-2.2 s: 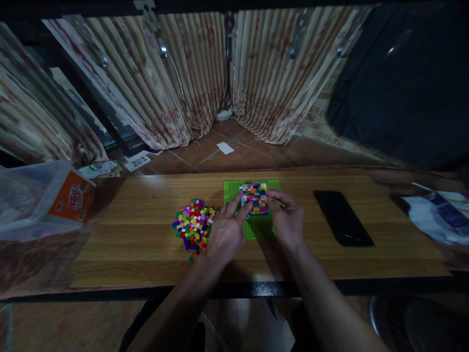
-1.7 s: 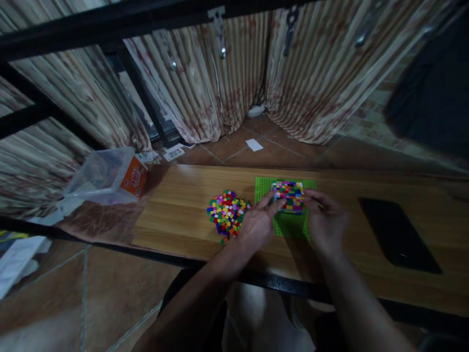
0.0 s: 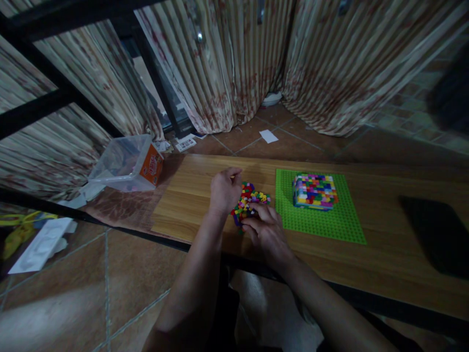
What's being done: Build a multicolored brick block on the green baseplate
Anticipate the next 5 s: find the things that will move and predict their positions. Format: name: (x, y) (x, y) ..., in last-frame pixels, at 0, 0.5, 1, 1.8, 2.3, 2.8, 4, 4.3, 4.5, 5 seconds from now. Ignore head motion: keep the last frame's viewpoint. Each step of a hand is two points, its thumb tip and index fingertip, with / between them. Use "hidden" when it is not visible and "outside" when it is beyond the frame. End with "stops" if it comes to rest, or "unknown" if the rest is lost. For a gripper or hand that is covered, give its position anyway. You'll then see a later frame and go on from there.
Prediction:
left hand: (239, 175)/(243, 171) (241, 176)/(247, 173) (245, 178)/(250, 174) (298, 198)/(295, 196) (305, 198)/(300, 197) (295, 201)/(294, 199) (299, 199)/(301, 199) (298, 200)/(298, 205) stops
right hand: (245, 225)/(241, 227) (251, 222)/(243, 223) (247, 223)/(243, 224) (294, 200)/(292, 192) (303, 201)/(303, 198) (344, 189)/(340, 182) (342, 187)/(339, 185) (337, 188)/(336, 187) (338, 188)/(335, 187) (332, 192)/(328, 189)

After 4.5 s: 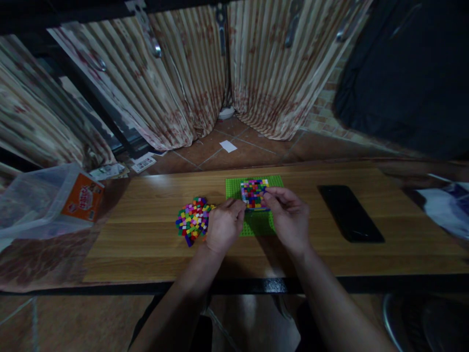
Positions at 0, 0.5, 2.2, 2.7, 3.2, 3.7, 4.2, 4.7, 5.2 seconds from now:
left hand: (242, 208)/(245, 212) (243, 208)/(247, 211) (246, 201)/(245, 200) (247, 201)/(245, 199) (244, 199)/(244, 198) (248, 201)/(245, 198) (248, 200)/(245, 197) (242, 197)/(245, 200) (232, 200)/(235, 198)
right hand: (264, 194)/(264, 193) (262, 198)/(260, 195) (250, 204)/(251, 196) (252, 205)/(249, 202) (251, 206)/(248, 205) (250, 205)/(249, 206) (254, 206)/(252, 204) (265, 195)/(266, 192) (275, 194)/(277, 189)

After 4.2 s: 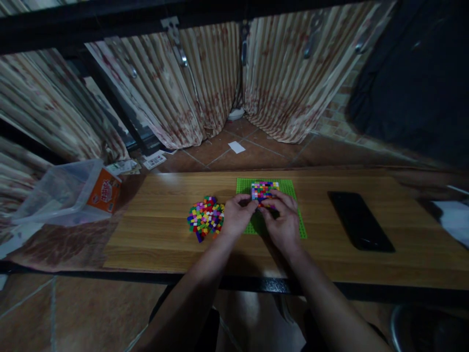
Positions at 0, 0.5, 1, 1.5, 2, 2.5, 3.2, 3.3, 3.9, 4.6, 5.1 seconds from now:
small purple brick: hidden hidden hidden hidden hidden (242, 205) (252, 202) (251, 202) (248, 200) (249, 203) (251, 205)
small purple brick: hidden hidden hidden hidden hidden (247, 205) (258, 202) (258, 201) (281, 197) (265, 206) (264, 205)
left hand: (257, 201)/(254, 198) (251, 197)/(254, 201) (241, 200)/(245, 198) (194, 191)/(197, 190) (194, 193)/(198, 192) (245, 210)/(248, 205) (255, 205)/(258, 200) (254, 205)/(257, 199) (252, 203)/(254, 198) (251, 206)/(255, 201) (252, 207)/(256, 200)
right hand: (263, 206)/(261, 204) (274, 197)/(275, 193) (285, 196)/(286, 192) (202, 242)/(207, 238) (198, 236)/(201, 235) (249, 209)/(246, 205) (264, 205)/(258, 201) (264, 204)/(261, 200) (280, 201)/(278, 197) (266, 206)/(265, 203) (265, 203)/(266, 199)

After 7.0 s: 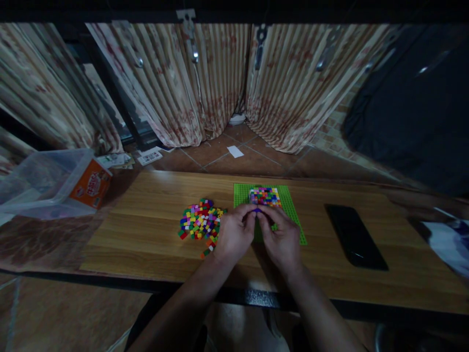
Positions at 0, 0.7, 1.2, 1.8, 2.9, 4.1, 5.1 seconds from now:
left hand: (254, 214)/(262, 207) (252, 213)/(257, 208) (249, 211)/(253, 206) (248, 216)/(252, 208) (251, 220)/(255, 210) (250, 221)/(257, 204) (251, 223)/(253, 210)
right hand: (261, 215)/(254, 208) (270, 211)/(268, 205) (275, 209)/(273, 205) (266, 213)/(266, 210) (265, 211)/(268, 211) (258, 221)/(250, 220) (268, 210)/(268, 208)

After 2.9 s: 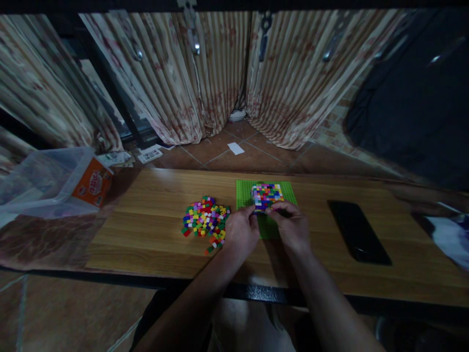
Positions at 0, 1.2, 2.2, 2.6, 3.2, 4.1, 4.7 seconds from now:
left hand: (254, 217)/(258, 208) (253, 218)/(260, 201) (254, 220)/(256, 207) (254, 220)/(256, 206) (256, 221)/(257, 206) (257, 223)/(259, 208) (261, 226)/(266, 217)
right hand: (268, 208)/(271, 208) (261, 218)/(254, 217) (271, 207)/(271, 205) (272, 207)/(272, 203) (273, 206)/(274, 202) (273, 205)/(273, 202) (286, 205)/(286, 202)

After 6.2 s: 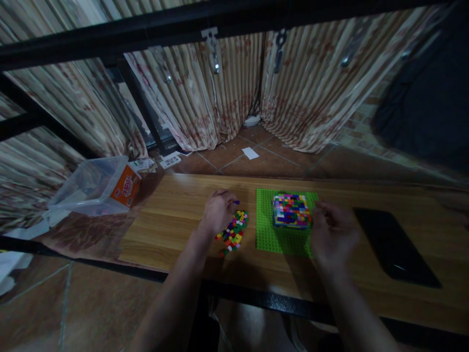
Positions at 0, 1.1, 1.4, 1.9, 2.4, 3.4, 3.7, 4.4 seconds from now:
small purple brick: (236, 202) (275, 207) (273, 207) (275, 214) (274, 217) (282, 218) stops
left hand: (234, 205)/(240, 205) (272, 212)/(277, 208) (268, 212)/(275, 207) (271, 217)/(278, 214) (272, 218)/(279, 215) (276, 222)/(285, 214) stops
right hand: (317, 209)/(315, 203) (301, 213)/(292, 202) (312, 213)/(306, 208) (305, 223)/(300, 218) (297, 220)/(294, 218) (300, 218)/(300, 226) stops

